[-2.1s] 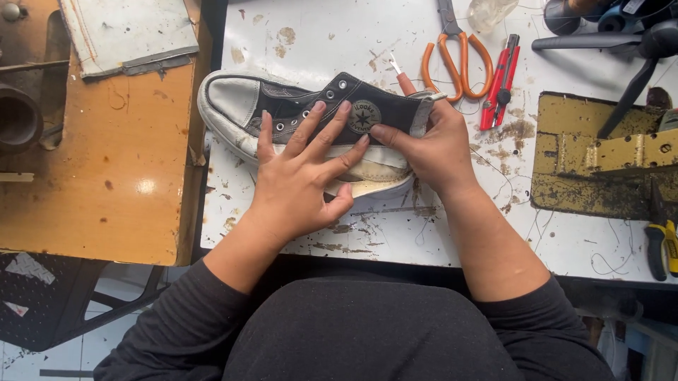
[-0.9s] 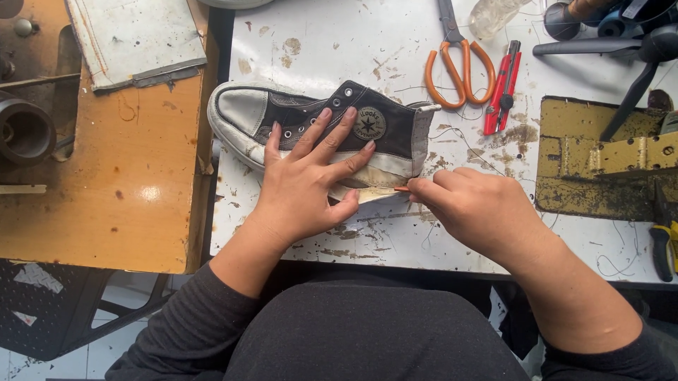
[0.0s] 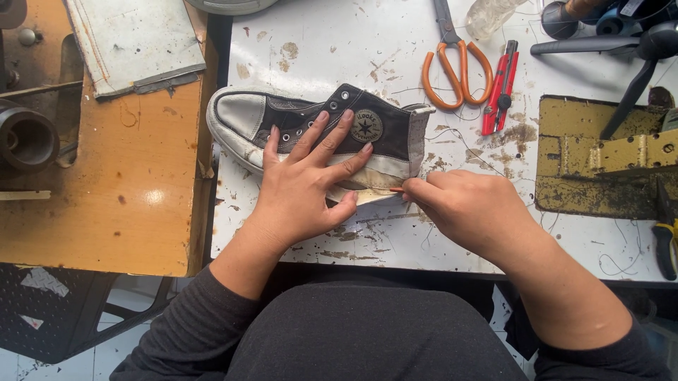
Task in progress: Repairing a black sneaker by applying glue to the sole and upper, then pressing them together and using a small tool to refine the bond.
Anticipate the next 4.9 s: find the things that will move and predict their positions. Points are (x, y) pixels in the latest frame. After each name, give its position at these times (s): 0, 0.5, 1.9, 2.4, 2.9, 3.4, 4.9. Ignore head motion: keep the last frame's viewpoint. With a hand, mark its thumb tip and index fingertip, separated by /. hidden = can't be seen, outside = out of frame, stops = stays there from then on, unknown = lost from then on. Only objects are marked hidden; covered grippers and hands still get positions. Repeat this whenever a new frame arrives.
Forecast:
orange-handled seam ripper: (404, 189) (399, 187) (408, 150) (383, 219) (385, 218) (394, 213) (419, 156)
left hand: (355, 194)/(374, 147) (356, 194)/(374, 146) (357, 193)/(376, 147) (387, 179)/(383, 115) (382, 133)/(368, 127) (381, 120)/(370, 115) (367, 181)/(381, 115)
right hand: (417, 193)/(421, 196) (407, 190)/(409, 187) (414, 171)/(418, 159) (375, 213)/(374, 196) (389, 210)/(374, 191) (396, 214)/(383, 184) (418, 147)/(412, 149)

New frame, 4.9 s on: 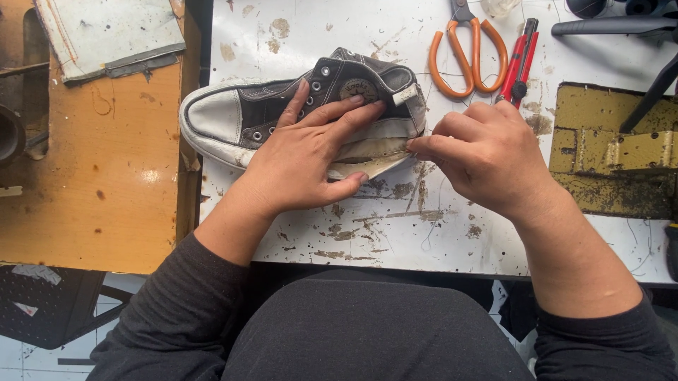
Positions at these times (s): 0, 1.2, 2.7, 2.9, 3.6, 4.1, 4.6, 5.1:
left hand: (365, 179)/(381, 104) (367, 179)/(386, 124) (365, 176)/(389, 120) (365, 177)/(389, 119) (370, 176)/(391, 116) (368, 176)/(391, 118) (368, 176)/(390, 118) (369, 178)/(385, 120)
right hand: (422, 141)/(415, 143) (426, 146)/(423, 141) (428, 144)/(421, 144) (426, 140)/(417, 142) (442, 127)/(416, 138) (442, 126)/(413, 140) (436, 131)/(413, 142) (434, 134)/(412, 141)

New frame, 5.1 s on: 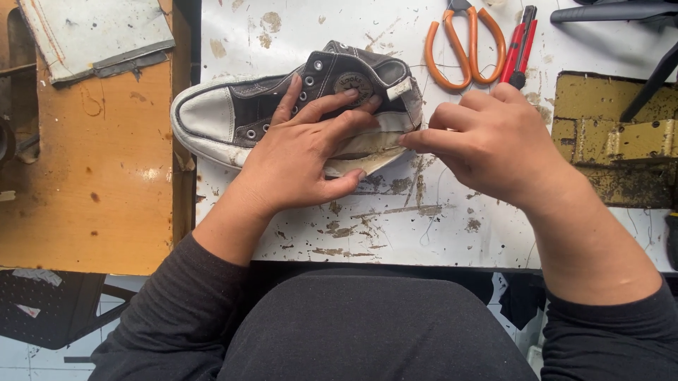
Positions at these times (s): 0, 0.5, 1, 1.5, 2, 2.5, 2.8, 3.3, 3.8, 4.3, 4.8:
black high-top sneaker with loose sole: (297, 117) (299, 118) (304, 119) (303, 116) (302, 116) (318, 141) (328, 154) (326, 159) (327, 155) stops
orange-handled seam ripper: hidden (387, 196) (384, 207) (392, 184) (394, 194) (426, 177) (433, 177) (435, 168) (473, 141) (453, 114) (452, 116)
left hand: (364, 176)/(379, 116) (364, 145)/(374, 115) (367, 123)/(359, 138) (371, 139)/(366, 124) (375, 120)/(361, 115) (401, 157)/(442, 145) (406, 146)/(414, 122) (393, 124)/(422, 109) (398, 128)/(403, 122) (388, 124)/(402, 116) (387, 126)/(402, 114)
right hand: (429, 129)/(407, 136) (374, 191)/(372, 160) (370, 204)/(375, 174) (379, 173)/(383, 153) (376, 191)/(386, 167) (414, 175)/(413, 167) (428, 178)/(416, 166) (426, 166)/(421, 149) (454, 167)/(456, 128) (482, 85)/(454, 105) (482, 83)/(459, 108)

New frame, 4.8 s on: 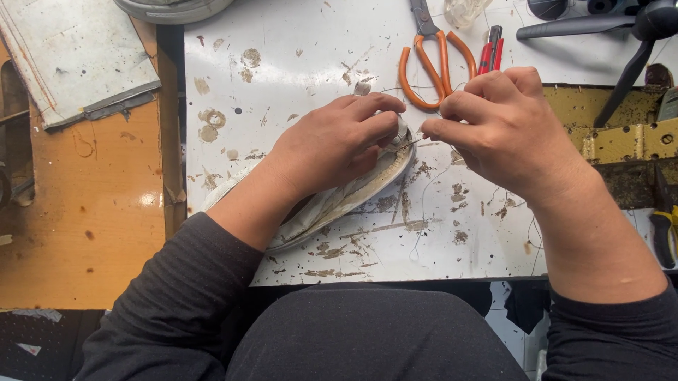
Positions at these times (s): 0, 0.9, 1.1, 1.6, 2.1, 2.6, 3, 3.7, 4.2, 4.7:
orange-handled seam ripper: (428, 137) (421, 137) (419, 136) (420, 140) (416, 158) (429, 148) (425, 139) (428, 141) (429, 146) (430, 148)
left hand: (368, 149)/(381, 138) (368, 147)/(375, 141) (369, 148)/(375, 142) (376, 148)/(374, 142) (377, 148)/(378, 139) (384, 152)/(403, 131) (389, 135)/(389, 130) (368, 173)/(391, 143) (353, 156)/(364, 156) (348, 162)/(361, 161)
right hand: (453, 104)/(433, 128) (424, 140)/(425, 133) (419, 139)/(426, 134) (414, 145)/(423, 139) (409, 156)/(412, 157) (406, 158)/(417, 125) (407, 157)/(402, 123) (409, 147)/(397, 126) stops

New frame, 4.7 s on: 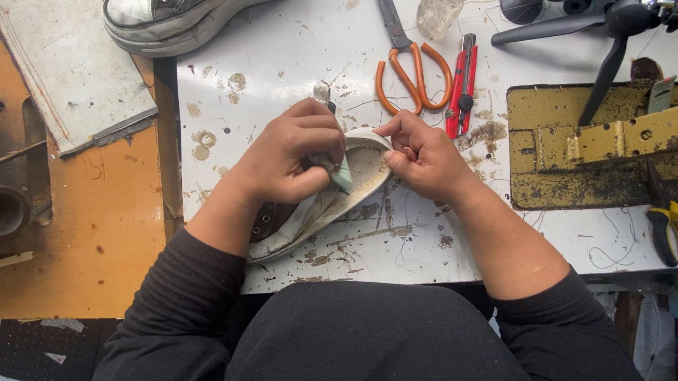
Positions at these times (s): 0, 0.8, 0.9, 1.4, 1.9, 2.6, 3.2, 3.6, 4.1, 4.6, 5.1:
black high-top sneaker with loose sole: (299, 199) (295, 193) (297, 186) (297, 206) (306, 196) (300, 180) (289, 192) (278, 195) (293, 196) (289, 194) (285, 204)
orange-handled seam ripper: (408, 153) (409, 161) (410, 162) (411, 167) (412, 165) (414, 161) (396, 183) (391, 187) (395, 187) (400, 185) (414, 195)
mint green insole: (340, 177) hidden hidden hidden hidden (140, 212) (286, 201) (297, 43) outside outside outside
left hand: (323, 172)/(336, 170) (299, 165)/(286, 151) (309, 181)/(300, 176) (336, 180)/(340, 185) (334, 164)/(342, 168) (48, 194)/(17, 191) (267, 176)/(278, 154) unknown
right hand: (389, 153)/(379, 135) (384, 125)/(372, 115) (393, 124)/(376, 111) (375, 160)/(369, 140) (399, 135)/(392, 145) (395, 146)/(386, 144) (376, 165)/(370, 164) (371, 171)/(373, 168) (371, 175)/(362, 162) (370, 173)/(363, 168) (391, 188)/(380, 168)

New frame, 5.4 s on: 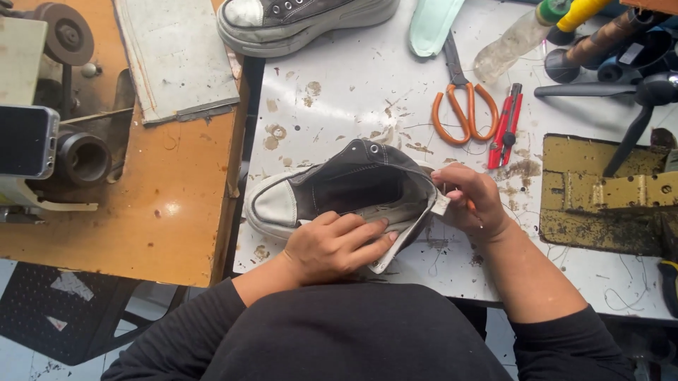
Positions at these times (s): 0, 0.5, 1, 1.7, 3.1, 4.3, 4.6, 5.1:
black high-top sneaker with loose sole: (344, 201) (338, 183) (343, 194) (349, 209) (340, 196) (349, 153) (354, 153) (337, 161)
orange-handled seam ripper: (470, 205) (463, 220) (447, 232) (442, 220) (420, 206) (435, 159) (459, 168) (449, 200)
left hand: (381, 250)/(388, 240) (360, 236)/(347, 228) (420, 224)/(428, 164) (389, 242)/(367, 246) (398, 263)/(393, 219) (369, 204)/(366, 189) (370, 202)/(373, 201) (388, 243)/(363, 237)
right hand: (449, 196)/(429, 176) (424, 204)/(420, 189) (447, 234)/(410, 207) (416, 230)/(397, 200) (398, 201)/(391, 192) (403, 191)/(394, 175) (417, 184)/(401, 168) (402, 205)/(388, 181)

